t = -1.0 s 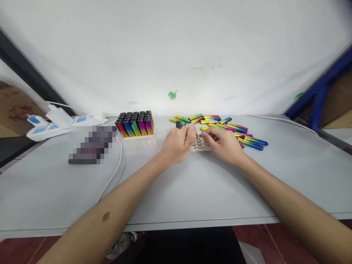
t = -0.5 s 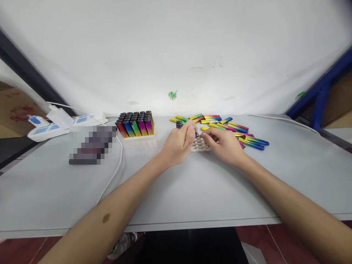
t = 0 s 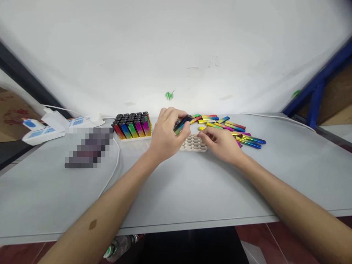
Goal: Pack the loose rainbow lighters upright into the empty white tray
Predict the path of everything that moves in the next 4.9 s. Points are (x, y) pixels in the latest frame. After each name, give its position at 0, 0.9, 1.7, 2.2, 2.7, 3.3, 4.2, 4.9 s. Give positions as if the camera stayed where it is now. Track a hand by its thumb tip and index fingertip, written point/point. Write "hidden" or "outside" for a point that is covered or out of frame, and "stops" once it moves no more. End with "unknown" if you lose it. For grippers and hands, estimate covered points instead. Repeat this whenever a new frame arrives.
blue-green rainbow lighter: (183, 124) (177, 137) (177, 139) (177, 139) (176, 136) (175, 131) stops
gold rainbow lighter: (204, 129) (204, 129) (204, 129) (204, 129) (209, 126) (195, 134) hidden hidden
left hand: (186, 123)/(186, 120) (175, 133)/(179, 130) (177, 132)/(178, 131) (177, 129)/(179, 131) (184, 132)/(185, 135) (201, 135)/(201, 130) (198, 129)/(195, 142) (190, 132)/(189, 150)
right hand: (201, 135)/(202, 142) (199, 139)/(197, 143) (211, 129)/(211, 132) (214, 132)/(214, 127) (212, 130)/(212, 127) (198, 140)/(197, 137) (201, 136)/(201, 141) (200, 138)/(199, 142)

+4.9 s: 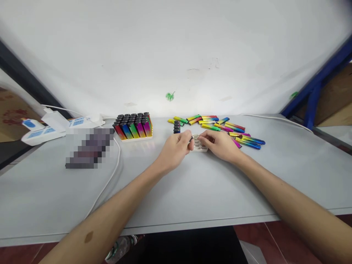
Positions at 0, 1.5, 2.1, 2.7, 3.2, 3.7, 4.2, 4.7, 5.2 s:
gold rainbow lighter: hidden (186, 138) (183, 136) (179, 124) (180, 140) stops
left hand: (191, 133)/(191, 150) (186, 131)/(189, 138) (183, 127)/(188, 135) (179, 123)/(181, 121) (182, 137)/(185, 134) (181, 135)/(183, 133) (180, 136)/(184, 135) (180, 136)/(183, 133) (184, 138)/(173, 114)
right hand: (201, 138)/(199, 142) (200, 139)/(199, 144) (199, 140)/(199, 143) (200, 140)/(199, 143) (201, 140)/(200, 143) (202, 138)/(201, 140) (223, 125)/(222, 125) (217, 132)/(217, 129) (217, 129)/(218, 130)

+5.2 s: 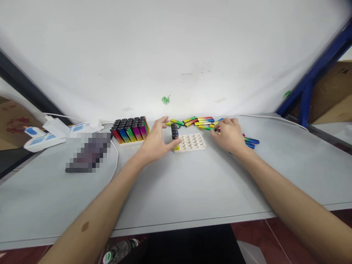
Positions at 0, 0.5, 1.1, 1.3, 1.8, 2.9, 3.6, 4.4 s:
white plastic tray: (189, 143) (193, 146) (199, 152) (199, 152) (203, 156) (203, 158) (193, 148) (193, 148)
gold rainbow lighter: (176, 143) (181, 145) (187, 151) (188, 151) (191, 154) (194, 156) (183, 147) (183, 147)
green rainbow lighter: (209, 128) (216, 128) (215, 131) (216, 130) (214, 130) (195, 139) (183, 134) (184, 134)
yellow rainbow lighter: hidden hidden hidden hidden hidden hidden (220, 139) (205, 131)
left hand: (180, 140)/(169, 117) (189, 152)/(180, 136) (196, 161)/(184, 145) (196, 161)/(184, 146) (200, 166)/(191, 140) (202, 167)/(195, 141) (191, 154)/(184, 136) (192, 156)/(185, 135)
right hand: (213, 130)/(214, 131) (216, 113)/(212, 124) (214, 120)/(216, 134) (216, 117)/(216, 134) (216, 117)/(211, 132) (195, 139)/(197, 136) (217, 141)/(223, 141) (206, 126)/(209, 129)

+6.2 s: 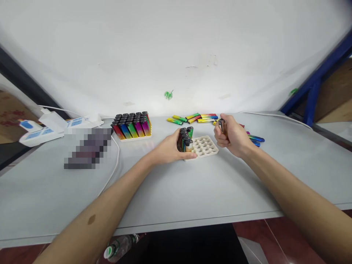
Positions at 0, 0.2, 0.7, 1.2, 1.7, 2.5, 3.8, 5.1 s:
white plastic tray: (200, 148) (201, 148) (204, 152) (207, 154) (207, 154) (202, 147) (196, 143) (207, 151)
gold rainbow lighter: (188, 147) (189, 147) (190, 149) (194, 152) (194, 152) (188, 146) (183, 143) (193, 151)
yellow rainbow lighter: (223, 128) (223, 128) (206, 134) (199, 139) (199, 139) (192, 139) (186, 136) hidden
left hand: (198, 157)/(189, 135) (198, 156)/(190, 135) (200, 161)/(193, 136) (204, 162)/(197, 135) (204, 163)/(198, 134) (196, 152)/(197, 130) (192, 149)/(190, 124) (202, 160)/(203, 132)
right hand: (219, 114)/(223, 132) (216, 117)/(222, 132) (203, 127)/(207, 135) (198, 137)/(200, 131) (197, 139)/(195, 133) (221, 126)/(221, 128) (212, 117)/(211, 126) (215, 118)/(220, 133)

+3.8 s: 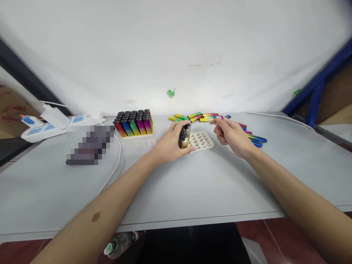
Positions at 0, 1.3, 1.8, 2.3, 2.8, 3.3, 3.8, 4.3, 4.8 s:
white plastic tray: (197, 142) (209, 151) (208, 151) (208, 150) (209, 150) (207, 150) (207, 150) (208, 149) (201, 143)
gold rainbow lighter: (184, 142) (195, 151) (194, 150) (195, 150) (195, 150) (193, 149) (193, 149) (193, 148) (187, 142)
magenta rainbow lighter: (220, 122) (222, 129) (223, 128) (221, 130) (206, 137) (201, 139) (201, 140) (200, 141) (194, 136)
left hand: (194, 149)/(192, 123) (204, 160)/(205, 131) (203, 160)/(205, 131) (203, 159)/(205, 131) (202, 159)/(203, 129) (202, 158)/(202, 129) (202, 158)/(201, 127) (202, 157)/(203, 134) (195, 148)/(194, 129)
right hand: (214, 116)/(213, 126) (218, 118)/(222, 133) (222, 112)/(223, 132) (216, 119)/(216, 131) (203, 131)/(205, 134) (201, 139)/(205, 131) (201, 138)/(206, 132) (208, 127)/(205, 134) (231, 130)/(240, 125)

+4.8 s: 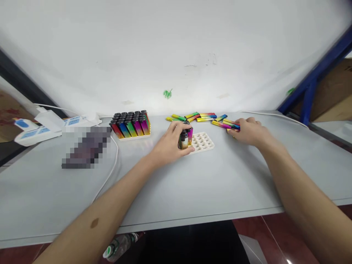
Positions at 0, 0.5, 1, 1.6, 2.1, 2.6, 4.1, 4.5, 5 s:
red-magenta rainbow lighter: (231, 126) (219, 125) (212, 124) (207, 126) (207, 126) (208, 125) (216, 126) (215, 119) (219, 121)
blue rainbow lighter: hidden hidden (219, 126) (219, 124) (215, 123) (210, 134) stops
right hand: (228, 129)/(237, 124) (218, 126)/(226, 122) (216, 128)/(223, 124) (219, 125)/(221, 125) (213, 123)/(213, 120) (212, 122)/(217, 130) (211, 122)/(209, 114) (212, 122)/(211, 115) (215, 115)/(219, 121)

